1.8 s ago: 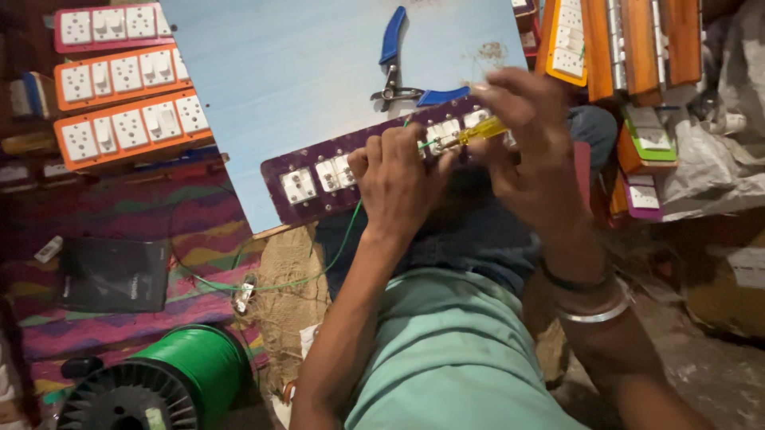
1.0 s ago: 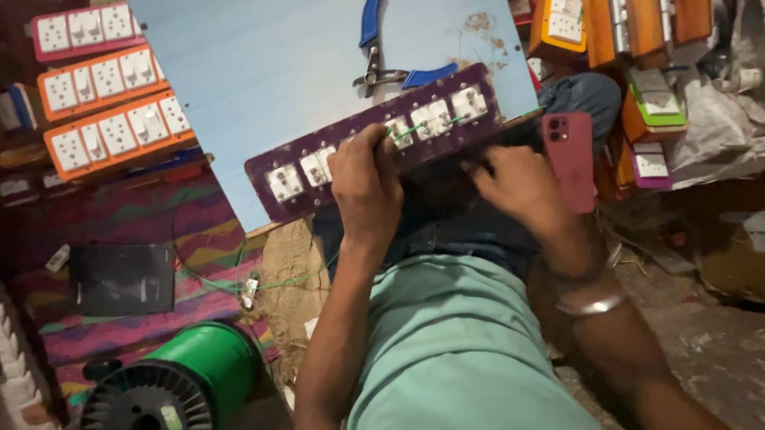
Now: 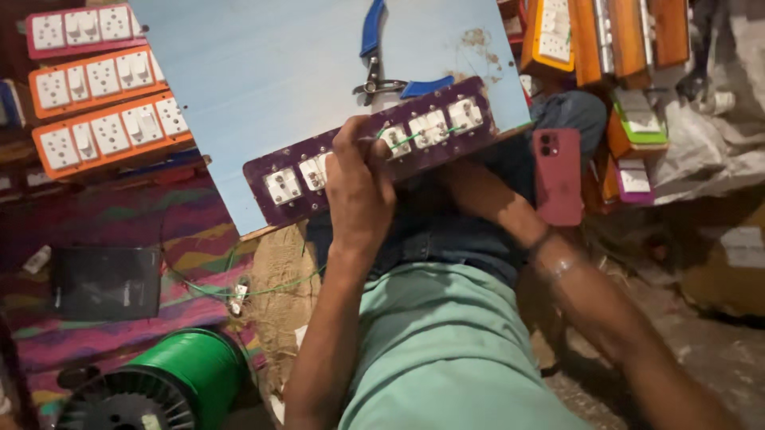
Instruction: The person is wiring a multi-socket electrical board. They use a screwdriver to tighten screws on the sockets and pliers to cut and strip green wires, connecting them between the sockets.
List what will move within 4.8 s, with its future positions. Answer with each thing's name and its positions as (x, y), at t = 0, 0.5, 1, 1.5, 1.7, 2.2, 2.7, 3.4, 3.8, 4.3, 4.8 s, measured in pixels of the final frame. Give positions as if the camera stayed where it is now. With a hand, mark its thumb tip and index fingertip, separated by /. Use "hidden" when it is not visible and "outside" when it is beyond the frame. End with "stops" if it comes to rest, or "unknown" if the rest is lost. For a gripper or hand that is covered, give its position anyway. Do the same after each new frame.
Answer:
yellow screwdriver: hidden (526, 186) (489, 122) (470, 128) (435, 142) (435, 135) (449, 126) (445, 128) (450, 127) (454, 126) (445, 114)
long green wire: (305, 277) (324, 240) (335, 233) (340, 232) (341, 233) (326, 235) (329, 219) (336, 222) (347, 217) stops
left hand: (383, 142)/(370, 120) (389, 149)/(389, 119) (439, 156)/(405, 123) (427, 136)/(403, 122) (423, 142)/(402, 130) (397, 146)/(389, 134) (402, 167)/(413, 143) (405, 159)/(411, 137) (408, 155)/(411, 137) (423, 141)/(417, 140) (416, 139)/(415, 140)
right hand: (442, 178)/(438, 159) (505, 196)/(529, 155) (489, 117)/(516, 96) (464, 123)/(490, 109) (434, 151)/(431, 111) (444, 144)/(435, 115) (445, 150)/(442, 108) (455, 119)/(450, 94) (465, 110)/(453, 98) (445, 118)/(442, 78) (440, 124)/(417, 53)

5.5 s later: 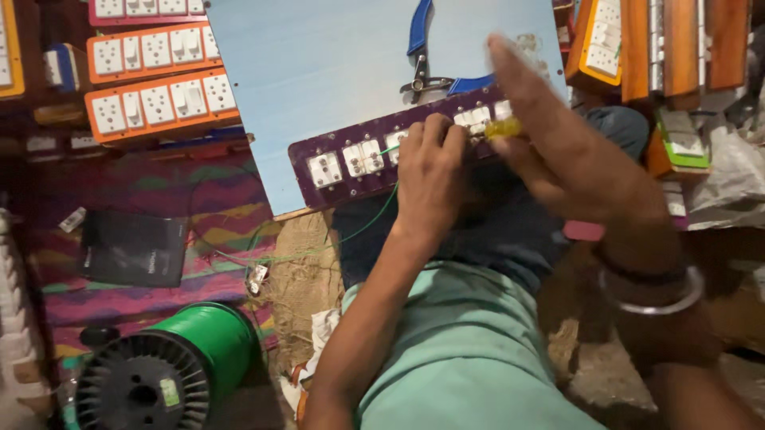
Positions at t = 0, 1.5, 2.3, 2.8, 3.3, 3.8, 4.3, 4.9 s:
yellow screwdriver: (500, 129) (499, 136) (436, 39) (353, 123) stops
blue-handled pliers: (430, 66) (430, 66) (430, 66) (435, 18) (435, 10) (456, 212) (443, 205) (439, 205)
long green wire: (378, 215) (372, 210) (339, 258) (320, 234) (317, 235) (316, 243) stops
left hand: (464, 146)/(461, 140) (463, 131)/(456, 135) (416, 178)/(414, 162) (402, 175)/(410, 156) (400, 180)/(411, 155) (405, 172)/(412, 151) (408, 174)/(409, 155) (410, 169)/(406, 154)
right hand: (491, 137)/(497, 46) (501, 137)/(480, 101) (437, 23)/(437, 9) (436, 77)/outside (432, 62)/outside (450, 230)/(430, 202) (434, 220)/(416, 192) (428, 208)/(415, 203)

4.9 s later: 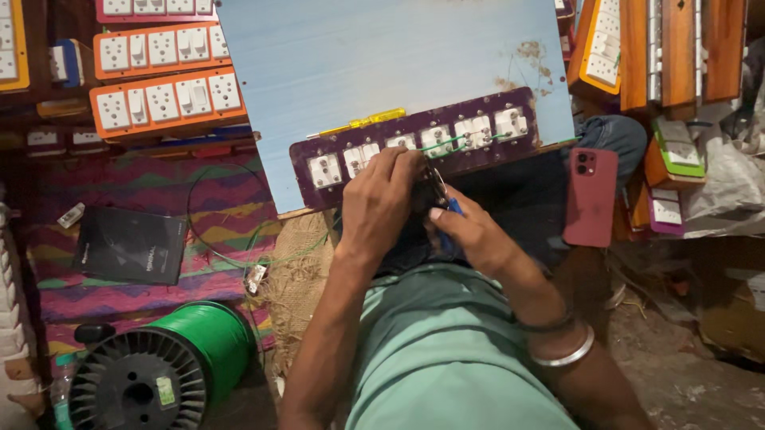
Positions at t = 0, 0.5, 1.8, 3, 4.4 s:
blue-handled pliers: (443, 209) (471, 220) (524, 201) (509, 198) hidden
long green wire: (322, 239) (344, 254) (341, 219) (365, 199) (336, 209)
left hand: (416, 173)/(413, 158) (434, 188)/(439, 170) (438, 175)/(423, 166) (473, 161)/(471, 154) (438, 164)/(426, 162)
right hand: (433, 211)/(420, 206) (457, 229)/(456, 169) (507, 206)/(520, 158) (492, 208)/(500, 183) (424, 54)/(424, 14)

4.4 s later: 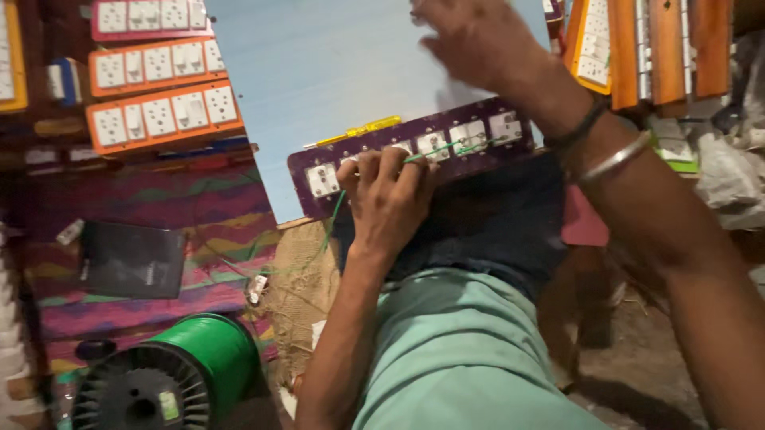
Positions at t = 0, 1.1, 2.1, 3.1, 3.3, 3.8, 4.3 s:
yellow screwdriver: (357, 130) (519, 110) (478, 150) (452, 155) (472, 165) (509, 183) (483, 165)
long green wire: (335, 215) (327, 213) (326, 212) (334, 208) (337, 212) (347, 205) (347, 207)
left hand: (435, 166)/(423, 165) (441, 152)/(426, 146) (436, 150)/(426, 149) (434, 155)/(426, 148) (434, 159)/(427, 155) (431, 164)/(434, 157) (428, 164)/(423, 156)
right hand: (417, 57)/(415, 19) (512, 114)/(526, 96) (475, 149)/(498, 136) (450, 166)/(440, 144) (451, 189)/(439, 158) (480, 166)/(488, 161) (452, 144)/(461, 131)

